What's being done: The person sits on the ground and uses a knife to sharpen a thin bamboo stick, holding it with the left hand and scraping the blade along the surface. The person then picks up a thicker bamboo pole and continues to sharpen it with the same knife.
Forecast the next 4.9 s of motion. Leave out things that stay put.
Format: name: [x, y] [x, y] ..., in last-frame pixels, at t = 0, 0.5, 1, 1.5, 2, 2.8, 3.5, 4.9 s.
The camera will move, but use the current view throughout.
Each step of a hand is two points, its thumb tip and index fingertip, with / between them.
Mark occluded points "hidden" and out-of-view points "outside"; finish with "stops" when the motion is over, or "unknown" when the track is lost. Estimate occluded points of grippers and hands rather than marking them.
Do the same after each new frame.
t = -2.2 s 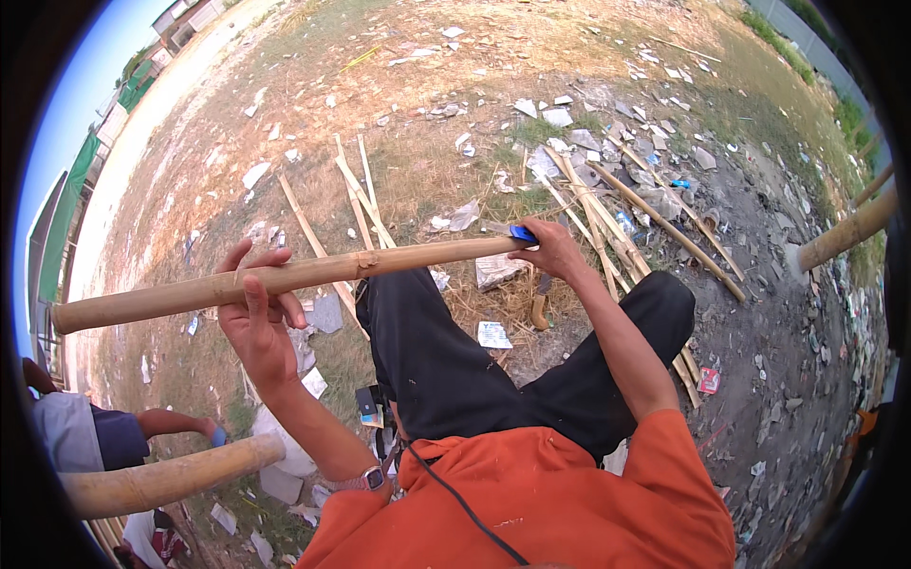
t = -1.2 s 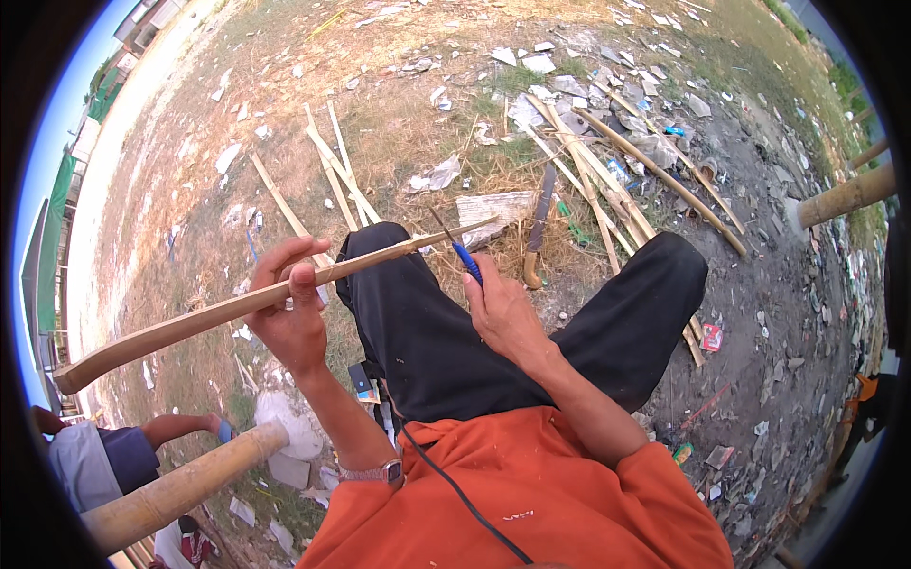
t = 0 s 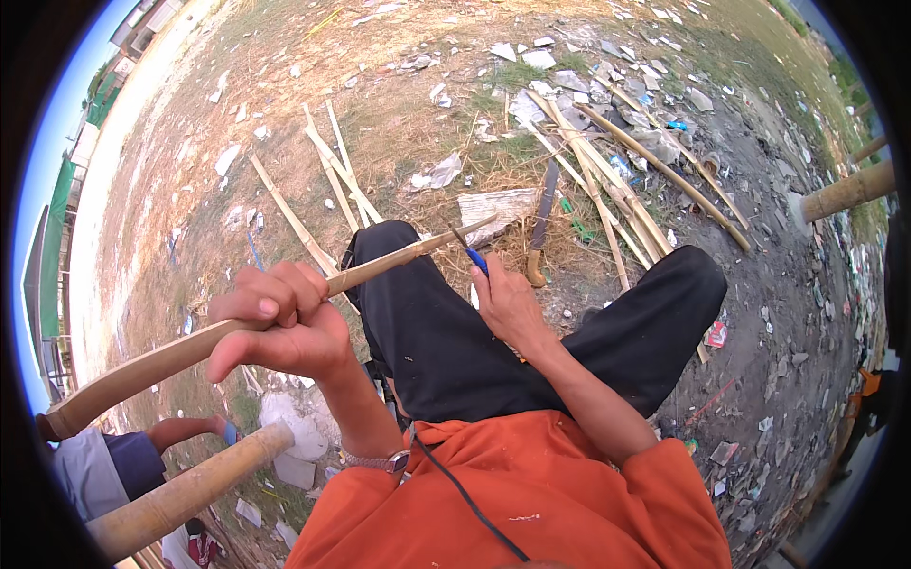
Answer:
split bamboo stick: [330, 286] [347, 297] [348, 292] [368, 293] [342, 269] [342, 280] [346, 278] [332, 278]
small blue-handled knife: [473, 255] [485, 247] [489, 239] [521, 238] [466, 251] [501, 254] [493, 240] [515, 234]
left hand: [207, 376]/[268, 305] [215, 388]/[275, 330] [219, 394]/[279, 326] [238, 410]/[300, 336] [198, 347]/[265, 295] [201, 365]/[266, 302] [205, 376]/[267, 312] [196, 369]/[258, 314]
right hand: [480, 272]/[490, 272] [488, 258]/[498, 259] [492, 251]/[501, 251] [519, 244]/[527, 244] [472, 264]/[482, 263] [496, 269]/[505, 272] [493, 252]/[501, 252] [519, 242]/[525, 243]

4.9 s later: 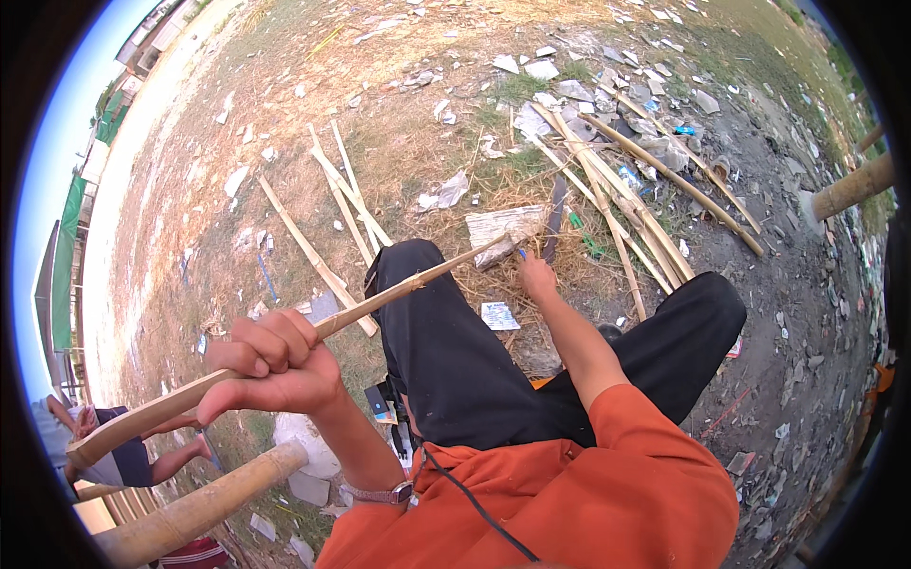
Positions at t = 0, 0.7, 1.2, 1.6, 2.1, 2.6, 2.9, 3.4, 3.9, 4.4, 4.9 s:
split bamboo stick: [323, 327] [352, 343] [233, 389] [243, 401] [247, 399] [243, 401] [239, 382] [234, 387] [224, 364] [210, 347] [230, 347]
small blue-handled knife: [520, 253] [474, 284] [477, 282] [480, 284] [458, 289] [487, 287] [486, 277] [480, 279] [490, 273] [488, 260] [469, 257]
left hand: [200, 418]/[254, 364] [228, 431]/[287, 366] [233, 427]/[295, 365] [245, 445]/[299, 370] [247, 447]/[305, 370] [242, 442]/[301, 365] [237, 428]/[302, 352] [245, 432]/[306, 361] [228, 409]/[295, 340] [206, 403]/[274, 339] [200, 400]/[267, 340]
right hand: [524, 262]/[530, 262] [480, 292]/[488, 309] [483, 292]/[489, 305] [489, 289]/[497, 303] [465, 303]/[476, 317] [495, 290]/[500, 307] [486, 284]/[493, 297] [488, 287]/[487, 304] [491, 281]/[497, 302] [489, 268]/[496, 287] [476, 262]/[482, 281]

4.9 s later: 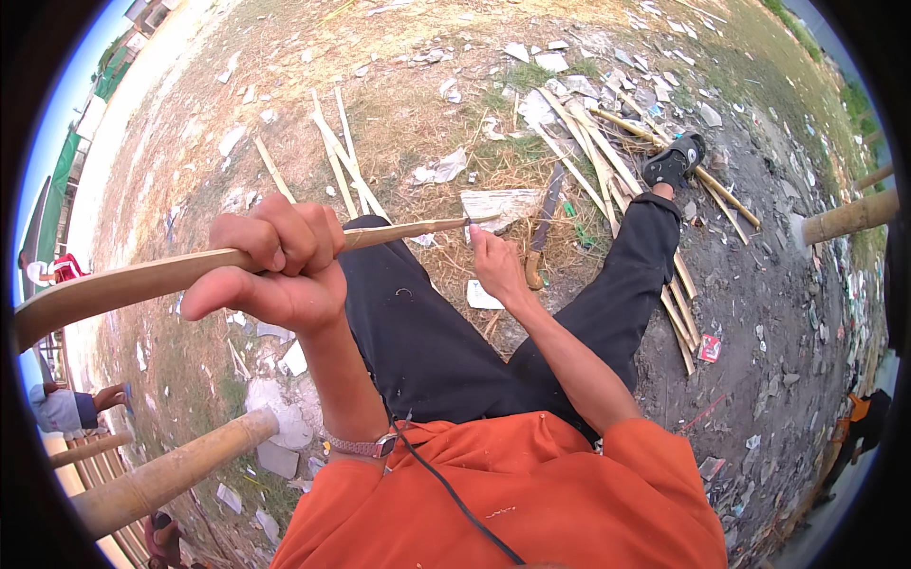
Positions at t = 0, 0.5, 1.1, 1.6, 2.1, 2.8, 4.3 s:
split bamboo stick: [228, 263] [225, 264] [337, 238] [236, 282] [225, 278] [230, 296] [390, 270]
small blue-handled knife: [470, 226] [506, 251] [477, 230] [447, 245] [453, 238] [475, 249] [494, 250]
left hand: [183, 320]/[269, 263] [180, 320]/[272, 254] [170, 327]/[255, 260] [194, 351]/[283, 278] [202, 338]/[289, 269] [195, 341]/[282, 277] [204, 366]/[298, 293]
right hand: [477, 231]/[479, 252] [515, 248]/[522, 265] [484, 235]/[490, 258] [457, 259]/[470, 286] [461, 253]/[473, 273] [483, 259]/[485, 282] [503, 251]/[505, 277]

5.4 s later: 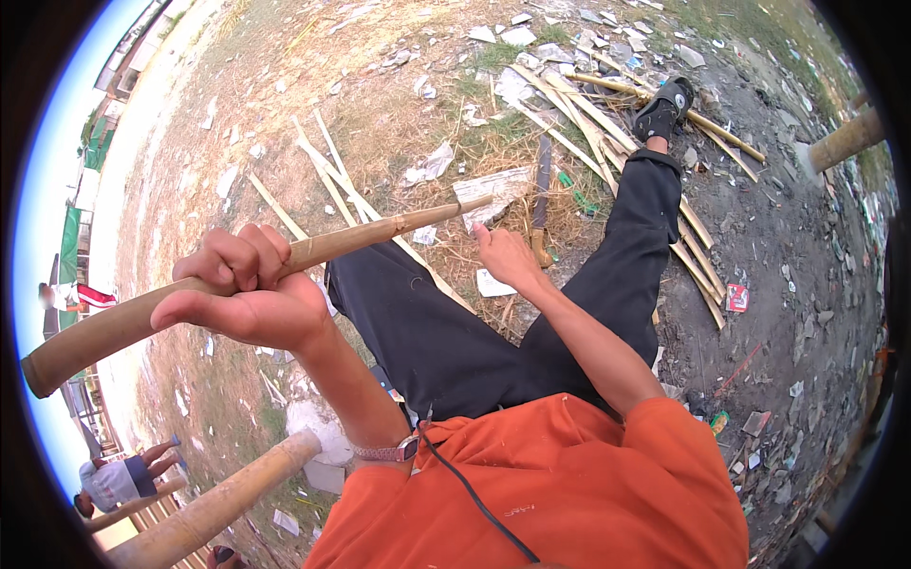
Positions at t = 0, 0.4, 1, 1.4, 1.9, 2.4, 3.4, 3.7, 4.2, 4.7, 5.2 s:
split bamboo stick: [296, 256] [297, 257] [302, 262] [302, 263] [296, 283] [323, 312] [322, 282] [310, 248] [296, 254] [323, 258] [210, 301]
small blue-handled knife: [473, 222] [462, 211] [473, 210] [487, 210] [500, 204] [450, 242] [486, 207] [496, 206] [469, 202] [457, 230] [501, 237]
left hand: [153, 323]/[226, 289] [156, 336]/[230, 295] [159, 356]/[229, 301] [158, 360]/[223, 300] [175, 379]/[228, 321] [206, 425]/[262, 352] [179, 384]/[247, 311] [152, 356]/[225, 288] [151, 347]/[218, 294] [170, 360]/[247, 289] [184, 352]/[265, 282]
right hand: [477, 223]/[489, 254] [470, 218]/[484, 250] [480, 217]/[491, 241] [491, 213]/[498, 234] [504, 207]/[517, 230] [459, 247]/[474, 270] [490, 209]/[499, 227] [502, 210]/[515, 226] [481, 207]/[480, 229] [466, 238]/[470, 255] [503, 238]/[511, 248]

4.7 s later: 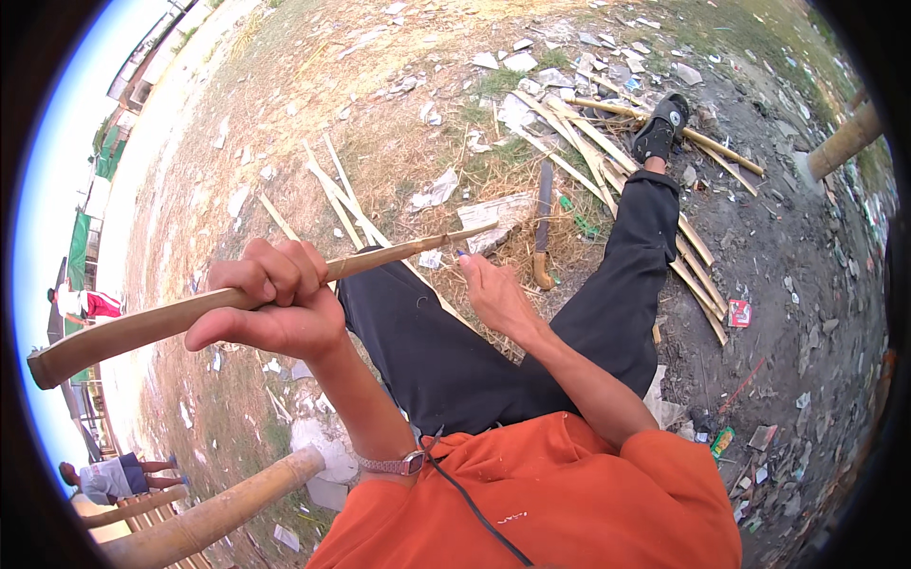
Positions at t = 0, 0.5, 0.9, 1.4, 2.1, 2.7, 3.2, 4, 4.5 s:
split bamboo stick: [332, 270] [228, 302] [229, 292] [346, 257] [319, 268] [236, 304] [245, 308] [224, 306] [215, 301]
small blue-handled knife: [460, 252] [504, 259] [464, 240] [497, 233] [509, 229] [445, 263] [497, 258] [445, 250] [487, 232]
left hand: [186, 352]/[261, 295] [201, 344]/[279, 289] [193, 336]/[270, 280] [178, 346]/[260, 287] [173, 350]/[242, 305] [195, 356]/[274, 299] [217, 372]/[306, 295] [188, 344]/[259, 297] [201, 341]/[278, 286]
right hand: [468, 259]/[473, 275] [506, 260]/[514, 270] [473, 244]/[476, 258] [497, 234]/[504, 244] [509, 228]/[519, 246] [452, 272]/[464, 282] [501, 266]/[507, 278] [451, 254]/[457, 265] [491, 243]/[492, 254]

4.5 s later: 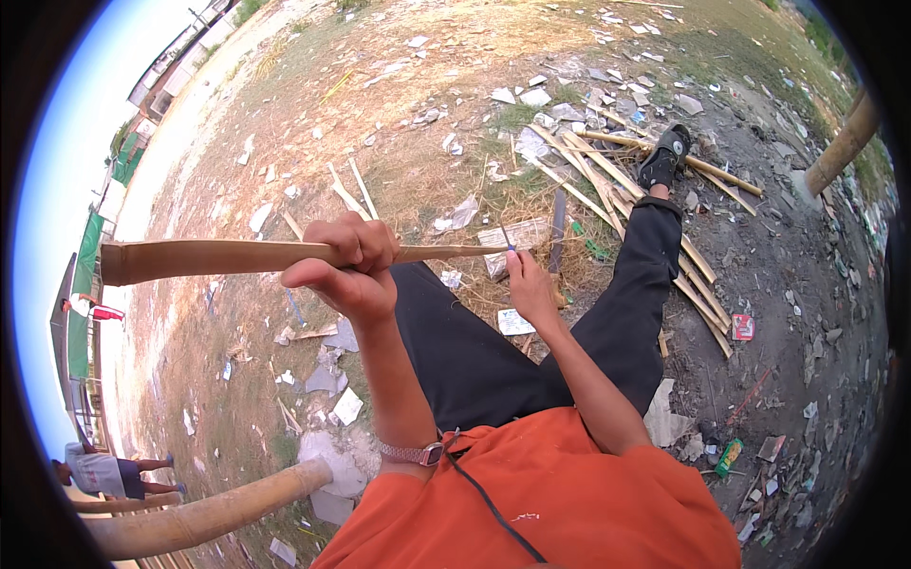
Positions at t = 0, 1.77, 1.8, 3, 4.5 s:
split bamboo stick: [292, 256] [309, 287] [307, 284] [404, 265] [420, 243]
small blue-handled knife: [511, 246] [488, 268] [492, 267] [486, 267] [511, 256]
left hand: [276, 285]/[346, 255] [265, 327]/[335, 286] [261, 323]/[332, 285] [261, 331]/[338, 286] [264, 306]/[350, 258]
right hand: [514, 254]/[514, 267] [491, 274]/[495, 286] [494, 273]/[496, 283] [493, 272]/[497, 286] [514, 257]/[520, 267]

